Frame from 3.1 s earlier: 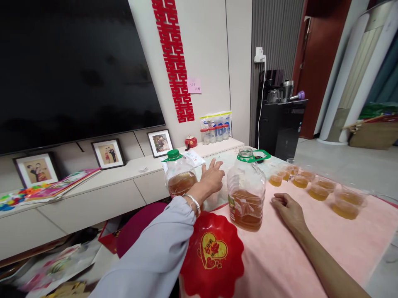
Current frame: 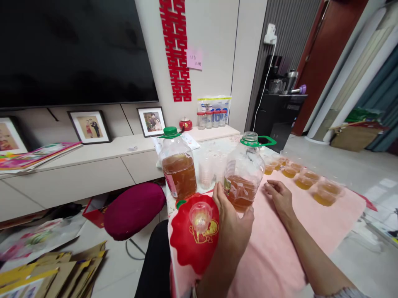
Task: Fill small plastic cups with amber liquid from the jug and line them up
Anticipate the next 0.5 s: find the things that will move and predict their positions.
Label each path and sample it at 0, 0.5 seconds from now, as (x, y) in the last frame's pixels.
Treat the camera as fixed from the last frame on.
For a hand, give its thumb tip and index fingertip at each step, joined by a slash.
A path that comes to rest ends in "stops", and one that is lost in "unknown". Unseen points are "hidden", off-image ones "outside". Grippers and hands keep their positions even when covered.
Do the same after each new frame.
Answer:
right hand: (266, 182)/(267, 181) (256, 194)/(256, 171)

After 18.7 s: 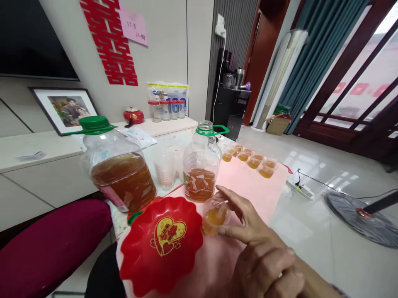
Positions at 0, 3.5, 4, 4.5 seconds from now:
small clear plastic cup: (215, 216) (239, 160) stops
right hand: (217, 235)/(216, 186) (234, 162)/(239, 161) (235, 165)/(240, 163) unknown

